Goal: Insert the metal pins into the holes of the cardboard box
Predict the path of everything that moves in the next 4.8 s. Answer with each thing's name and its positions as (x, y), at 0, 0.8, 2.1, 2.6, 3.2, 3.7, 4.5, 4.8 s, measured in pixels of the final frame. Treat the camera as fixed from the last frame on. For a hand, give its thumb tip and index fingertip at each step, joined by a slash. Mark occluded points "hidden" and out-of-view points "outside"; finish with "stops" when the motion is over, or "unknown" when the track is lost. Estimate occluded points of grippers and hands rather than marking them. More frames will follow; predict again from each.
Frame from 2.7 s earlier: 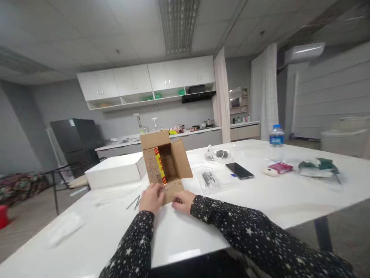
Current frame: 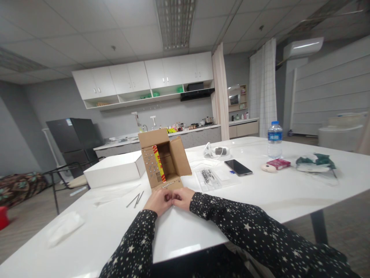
left hand: (172, 200)/(169, 203) (160, 190)/(160, 187) (158, 191)/(158, 190) (158, 190)/(160, 189) (159, 189)/(162, 187) (160, 189)/(163, 187) (162, 188)/(163, 186) (163, 189)/(163, 188)

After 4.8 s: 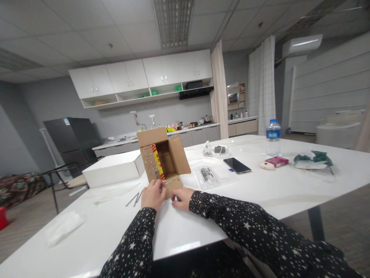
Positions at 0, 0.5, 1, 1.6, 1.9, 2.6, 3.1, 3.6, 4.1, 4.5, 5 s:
left hand: (163, 188)/(163, 187) (161, 185)/(161, 185) (169, 189)/(170, 189) (171, 194)/(171, 196) (172, 195)/(171, 198) (168, 191)/(169, 191) (161, 188)/(162, 184) stops

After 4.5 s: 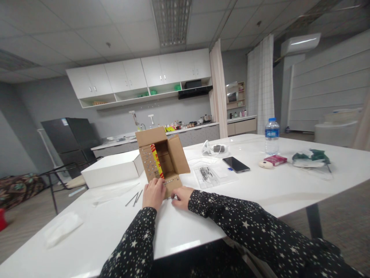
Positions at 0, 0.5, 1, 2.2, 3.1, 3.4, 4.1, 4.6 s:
left hand: (162, 187)/(164, 184) (162, 186)/(163, 185) (161, 185)/(162, 184) (169, 191)/(171, 190) (170, 194)/(172, 197) (169, 195)/(171, 199) (169, 194)/(171, 194) (162, 186)/(162, 181)

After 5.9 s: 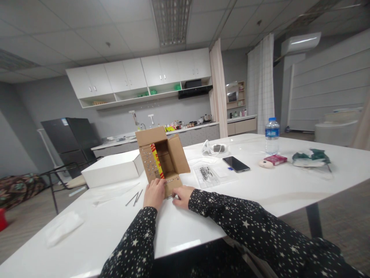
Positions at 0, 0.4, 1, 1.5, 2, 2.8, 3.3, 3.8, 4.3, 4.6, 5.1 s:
left hand: (162, 186)/(165, 184) (163, 186)/(165, 181) (163, 185)/(163, 185) (163, 182)/(163, 180) (170, 186)/(171, 186) (170, 192)/(171, 193) (171, 193)/(170, 195) (170, 194)/(171, 196) (165, 187)/(167, 184) stops

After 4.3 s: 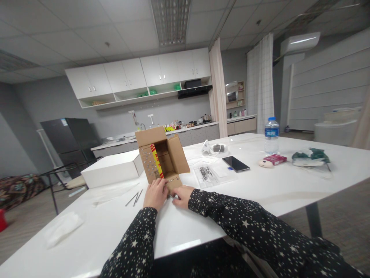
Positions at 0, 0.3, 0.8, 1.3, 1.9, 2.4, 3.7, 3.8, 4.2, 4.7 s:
left hand: (165, 187)/(167, 184) (164, 186)/(168, 184) (164, 186)/(167, 182) (165, 185)/(165, 184) (163, 183)/(164, 182) (167, 183)/(168, 181) (170, 193)/(171, 193) stops

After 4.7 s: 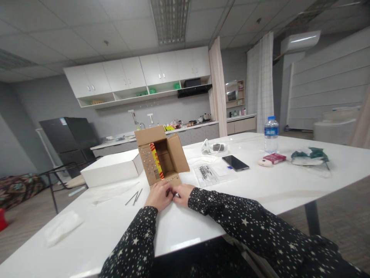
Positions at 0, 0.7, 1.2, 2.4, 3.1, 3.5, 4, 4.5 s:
left hand: (170, 193)/(171, 194) (166, 187)/(169, 182) (165, 185)/(168, 182) (165, 184)/(167, 181) (164, 181)/(164, 180) (168, 182)/(169, 180) (169, 187)/(171, 186) (170, 191)/(172, 191)

